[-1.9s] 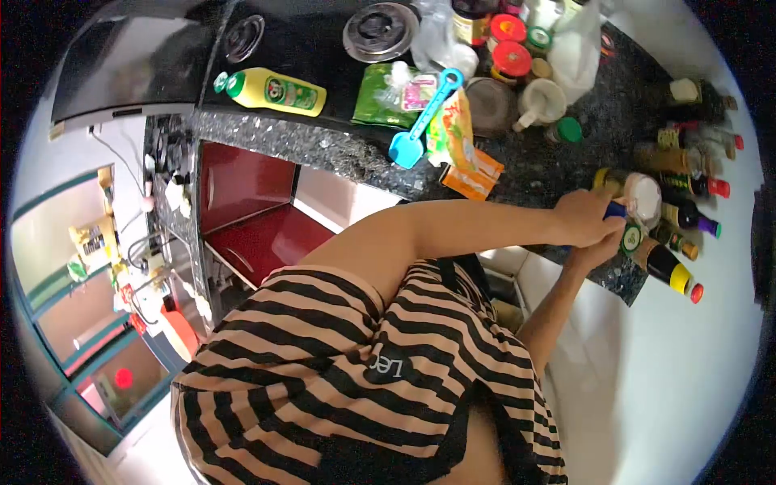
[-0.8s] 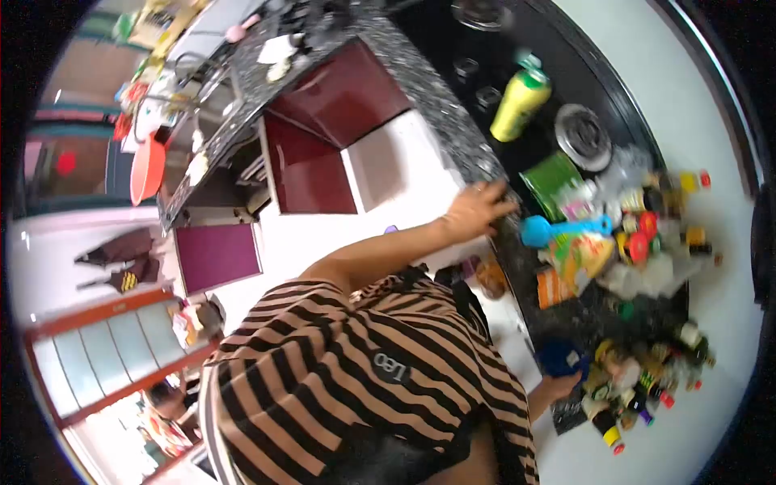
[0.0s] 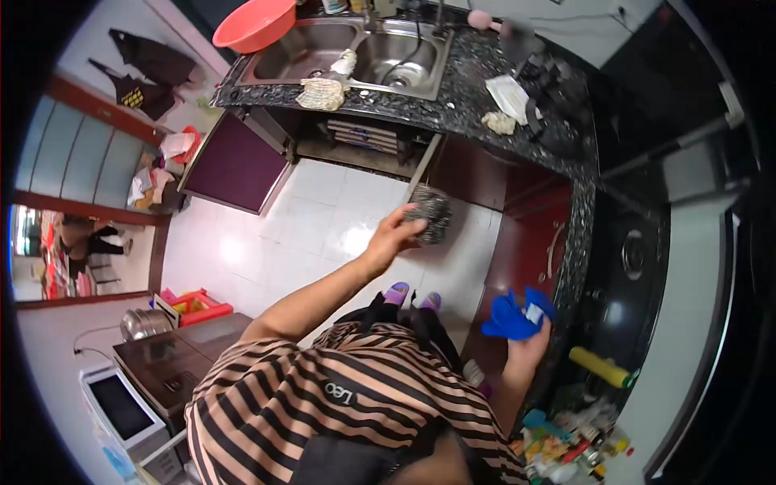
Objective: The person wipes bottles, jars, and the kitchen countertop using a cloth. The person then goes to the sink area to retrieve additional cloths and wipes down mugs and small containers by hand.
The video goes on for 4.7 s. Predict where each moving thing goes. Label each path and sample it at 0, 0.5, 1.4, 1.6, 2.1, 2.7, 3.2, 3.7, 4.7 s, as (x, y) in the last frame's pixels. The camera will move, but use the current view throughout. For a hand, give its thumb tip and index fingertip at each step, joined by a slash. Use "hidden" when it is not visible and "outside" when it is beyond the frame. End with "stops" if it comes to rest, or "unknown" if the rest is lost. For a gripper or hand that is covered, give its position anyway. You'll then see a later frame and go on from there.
blue cloth: (517, 315) (438, 143) (318, 72) (314, 42) (342, 78) stops
steel wool scrubber: (429, 215) (317, 214) (219, 226) (222, 224) (213, 195) (233, 126) (304, 88) (316, 96) (316, 96)
beige checked cloth: (320, 93) (320, 93) (320, 93) (320, 93) (320, 93) (319, 91) (328, 121) (335, 141) (356, 298)
left hand: (421, 225)/(420, 210) (299, 219)/(298, 214) (198, 222)/(203, 222) (200, 218)/(205, 218) (198, 180)/(203, 186) (220, 112)/(223, 111) (273, 85)/(278, 66) (265, 133)/(273, 116) (350, 286)/(349, 284)
right hand: (545, 312)/(538, 301) (456, 120)/(441, 118) (324, 42)/(316, 42) (325, 16)/(317, 14) (359, 85)/(371, 80) (324, 94)/(324, 90) (342, 103)/(343, 102) (352, 138)/(353, 128) (390, 309)/(386, 296)

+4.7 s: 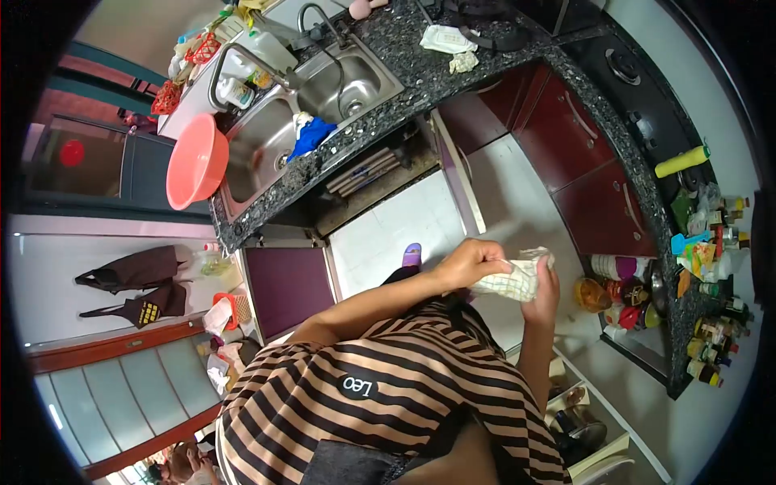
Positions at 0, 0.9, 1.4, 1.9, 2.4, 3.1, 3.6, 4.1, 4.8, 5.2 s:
beige checked cloth: (512, 278) (528, 256) (525, 263) (520, 235) (524, 225) (526, 265) (527, 273) (526, 253) (518, 304) (553, 321)
white cloth: (302, 121) (302, 121) (302, 123) (269, 101) (295, 86) (342, 83) (296, 89) (307, 117) stops
small crumpled cream rag: (463, 62) (463, 62) (463, 62) (463, 62) (463, 62) (463, 62) (463, 62) (463, 62) (481, 75) (526, 194)
left hand: (506, 269)/(502, 270) (318, 141)/(311, 132) (306, 120)/(299, 128) (251, 111)/(259, 104) (277, 85)/(286, 73) (338, 70)/(333, 72) (288, 87)/(280, 88) (350, 111)/(348, 111) (472, 75)/(470, 76) (523, 169)/(517, 178)
right hand: (546, 257)/(531, 253) (562, 247)/(548, 239) (555, 254)/(546, 248) (546, 233)/(537, 228) (556, 231)/(547, 224) (559, 273)/(548, 260) (552, 276)/(546, 266) (550, 257)/(545, 251) (523, 316)/(530, 313) (574, 333)/(564, 327)

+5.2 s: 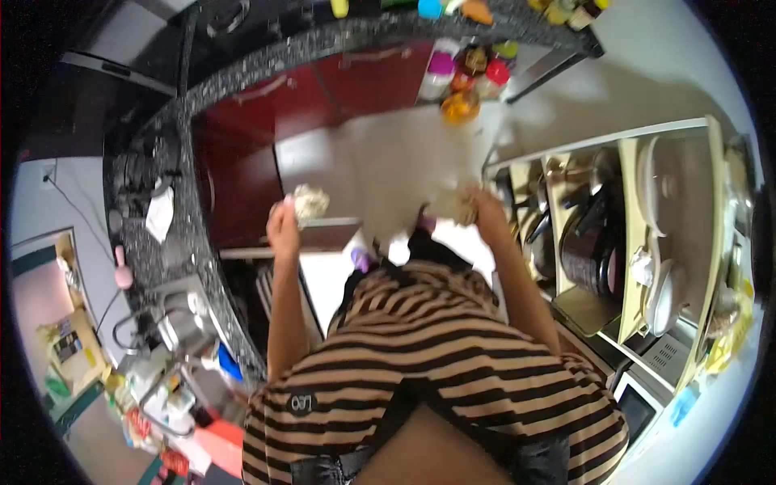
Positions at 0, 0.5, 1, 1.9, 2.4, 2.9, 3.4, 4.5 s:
beige checked cloth: (452, 206) (518, 181) (511, 166) (371, 121) (456, 69) (487, 35) (550, 19) (542, 24)
small crumpled cream rag: (309, 201) (339, 177) (333, 175) (380, 107) hidden hidden hidden hidden
left hand: (281, 203)/(291, 210) (323, 181)/(321, 187) (321, 170)/(325, 179) (393, 112)/(390, 113) (389, 234)/(377, 244) (422, 112)/(410, 111) (397, 81)/(389, 78) (415, 52)/(406, 57)
right hand: (474, 189)/(464, 195) (528, 161)/(519, 162) (530, 154)/(525, 154) (390, 101)/(388, 107) (449, 44)/(445, 57) (490, 13)/(476, 17) (569, 21)/(557, 17) (535, 35)/(535, 29)

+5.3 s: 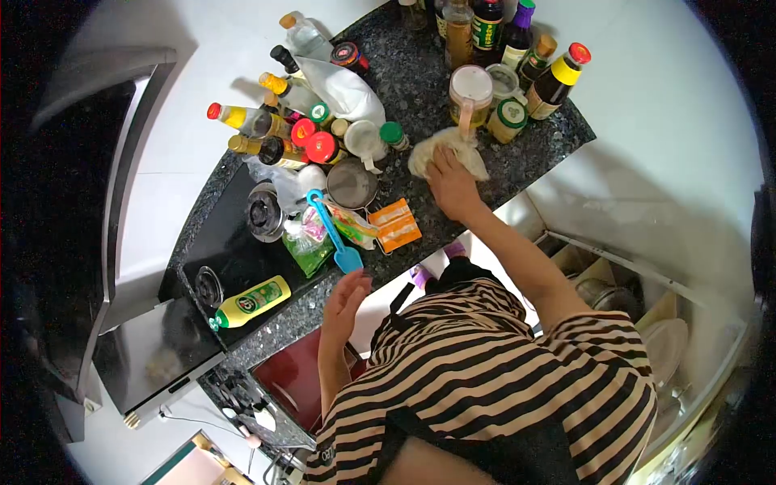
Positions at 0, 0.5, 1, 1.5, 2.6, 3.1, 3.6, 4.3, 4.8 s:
beige checked cloth: (446, 153) (454, 167) (459, 150) (436, 147) (500, 202) (542, 214) (530, 229) (431, 159) (375, 124)
small spice shaker with green cap: (394, 136) (394, 136) (406, 140) hidden (498, 183) (571, 129) (563, 128) (557, 127) (557, 127)
left hand: (362, 290)/(361, 272) (389, 218)/(376, 188) (408, 152)/(413, 123) (432, 171)/(414, 129) (514, 200)/(514, 169) (590, 147)/(591, 120) (567, 139)/(577, 117) (382, 170)/(361, 170) (382, 152)/(383, 153)
right hand: (435, 177)/(434, 162) (449, 204)/(441, 190) (444, 165)/(445, 158) (423, 162)/(430, 151) (515, 191)/(503, 183) (565, 216)/(555, 206) (551, 227)/(539, 218) (445, 153)/(437, 146) (385, 126)/(388, 126)

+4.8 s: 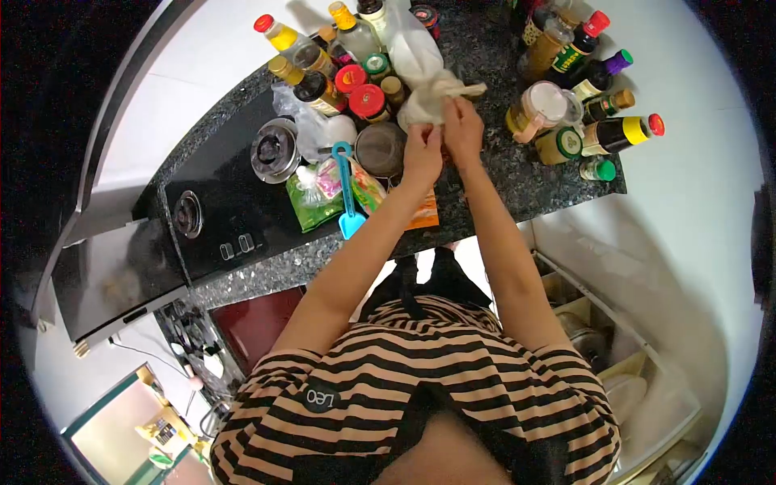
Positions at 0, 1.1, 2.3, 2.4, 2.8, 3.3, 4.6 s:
beige checked cloth: (434, 98) (430, 118) (447, 130) (439, 125) (470, 121) (495, 152) (463, 106)
clear lidded seasoning cup with handle: (418, 116) (435, 138) (436, 142) (440, 142) (454, 143) (454, 145) (380, 134)
left hand: (433, 129)/(431, 130) (446, 159)/(445, 179) (446, 157)/(445, 162) (446, 156)/(446, 162) (444, 153)/(444, 161) (446, 155)/(448, 180) (364, 173)/(379, 218)
right hand: (445, 104)/(446, 105) (441, 145)/(442, 136) (435, 145)/(440, 140) (436, 135)/(440, 133) (473, 130)/(470, 124) (479, 171)/(485, 153) (436, 162)/(430, 141)

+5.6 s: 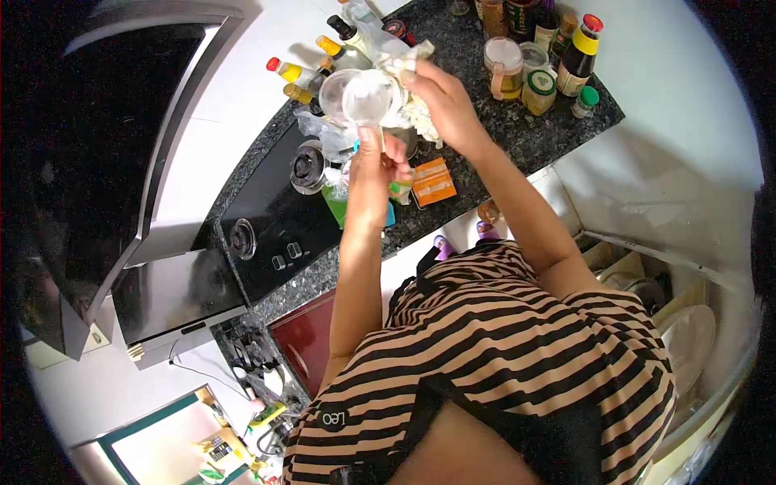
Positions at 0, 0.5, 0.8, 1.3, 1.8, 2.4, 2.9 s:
beige checked cloth: (415, 92) (395, 105) (402, 92) (414, 95) (397, 72) (438, 116) (408, 130)
clear lidded seasoning cup with handle: (372, 99) (351, 99) (353, 96) (361, 99) (363, 94) (392, 111) (378, 130)
left hand: (358, 127)/(388, 155) (341, 129)/(376, 136) (344, 125)/(378, 154) (342, 121)/(367, 162) (343, 116)/(366, 155) (374, 131)/(373, 161) (342, 129)/(356, 117)
right hand: (408, 77)/(403, 85) (379, 151)/(372, 130) (400, 107)/(394, 103) (355, 61)/(345, 70) (388, 96)/(385, 88) (395, 70)/(376, 83) (412, 102)/(398, 99)

